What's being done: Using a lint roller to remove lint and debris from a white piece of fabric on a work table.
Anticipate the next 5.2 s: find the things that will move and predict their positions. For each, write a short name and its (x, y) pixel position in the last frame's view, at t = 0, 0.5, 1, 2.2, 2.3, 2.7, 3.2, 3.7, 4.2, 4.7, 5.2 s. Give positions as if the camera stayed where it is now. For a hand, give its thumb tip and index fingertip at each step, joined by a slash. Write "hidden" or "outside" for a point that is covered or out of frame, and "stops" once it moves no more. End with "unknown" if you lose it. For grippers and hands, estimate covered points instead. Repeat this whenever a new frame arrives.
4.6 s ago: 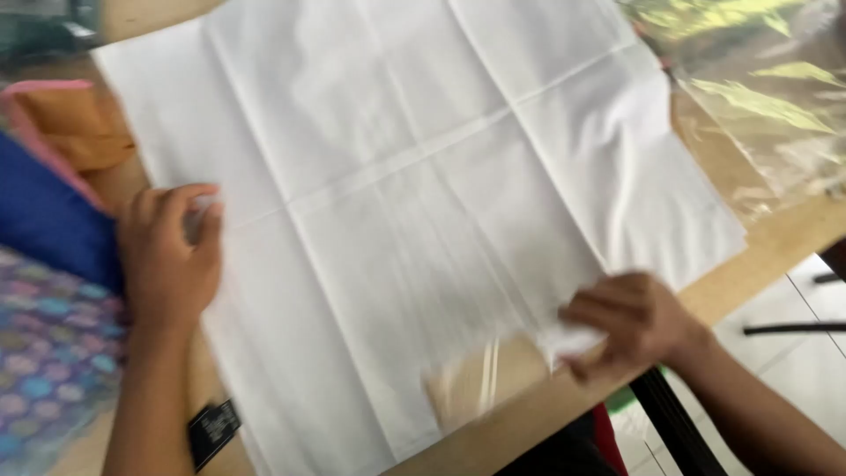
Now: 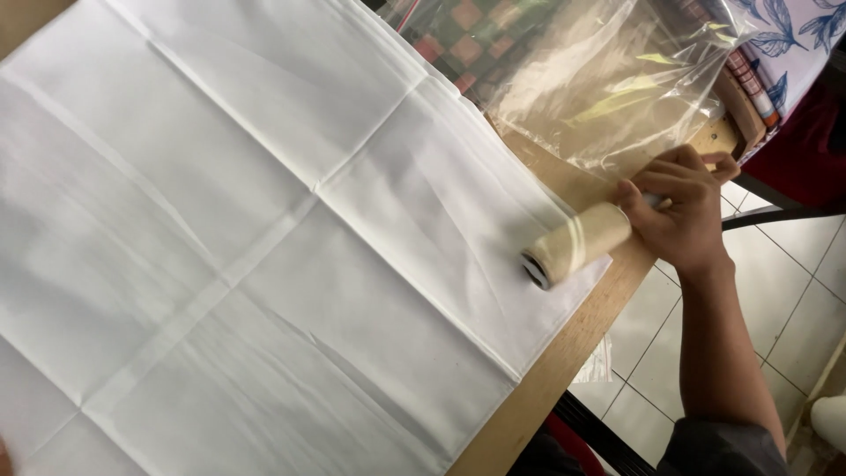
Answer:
lint roller with beige roll and white handle: (598, 234) (584, 271) (602, 242) (508, 224) (499, 222) (212, 293) (15, 118) (137, 267) (232, 265) (78, 130) (249, 32)
right hand: (618, 184)/(631, 212) (605, 214)/(611, 238) (635, 206)/(641, 231) unknown

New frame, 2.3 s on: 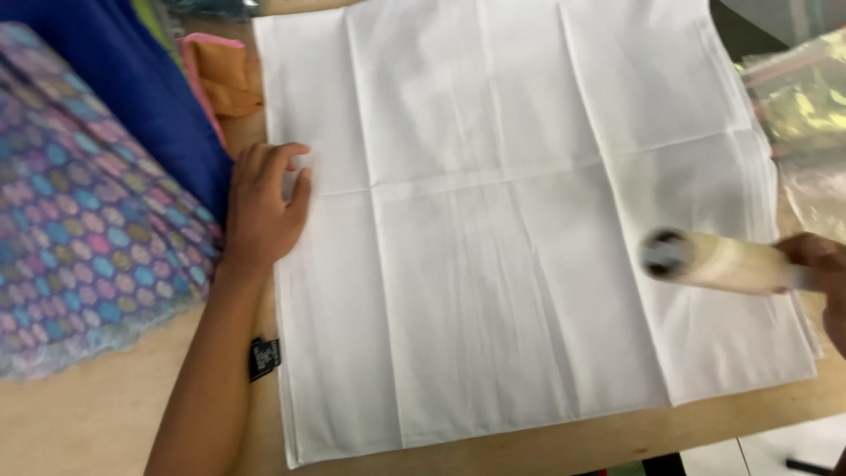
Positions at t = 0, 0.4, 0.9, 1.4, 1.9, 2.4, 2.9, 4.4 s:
lint roller with beige roll and white handle: (743, 266) (506, 172) (466, 2) (469, 127) (516, 166) (486, 28) (642, 28) hidden
right hand: (785, 242)/(746, 249) (546, 183)/(537, 161) (498, 10)/outside (504, 121)/(500, 100) (550, 172)/(548, 152) (517, 37)/(517, 22) (677, 32)/(686, 15) unknown

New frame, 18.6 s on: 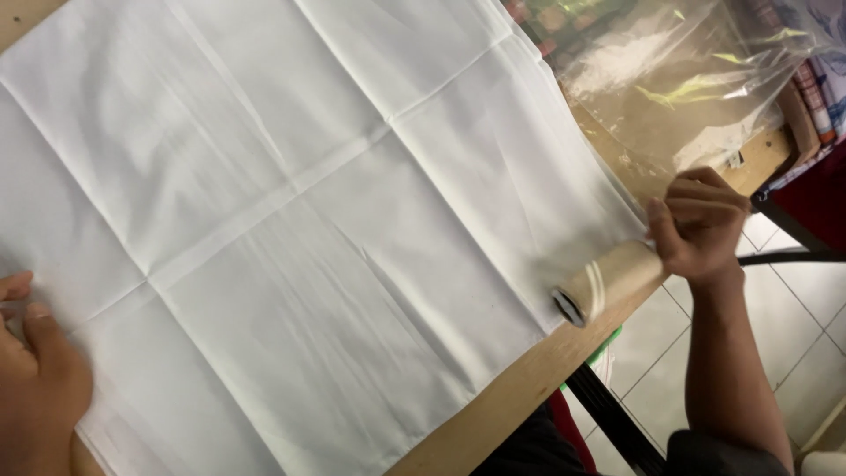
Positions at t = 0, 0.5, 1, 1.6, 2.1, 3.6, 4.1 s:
lint roller with beige roll and white handle: (628, 271) (626, 259) (557, 219) (593, 147) (504, 99) (264, 344) (276, 405)
right hand: (655, 196)/(658, 244) (665, 172)/(657, 228) (584, 151)/(580, 191) (638, 126)/(632, 128) (528, 109)/(513, 120) (326, 353)/(316, 330) (335, 406)/(326, 375)

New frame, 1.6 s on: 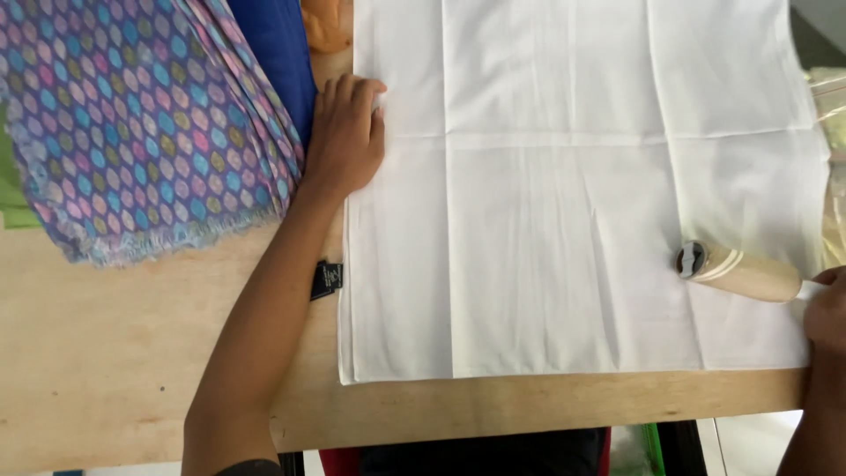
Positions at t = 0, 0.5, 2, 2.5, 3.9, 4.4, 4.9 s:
lint roller with beige roll and white handle: (764, 278) (760, 169) (508, 214) (481, 261) (469, 342) (480, 338) (476, 335)
left hand: (376, 112)/(383, 96) (377, 111)/(383, 94) (380, 111)/(387, 93) (377, 114)/(382, 91) (386, 118)/(369, 130) stops
right hand: (828, 283)/(819, 282) (779, 188)/(755, 191) (546, 248)/(555, 226) (525, 288)/(539, 261) (518, 338)/(528, 308) (522, 338)/(532, 310) (523, 331)/(533, 304)

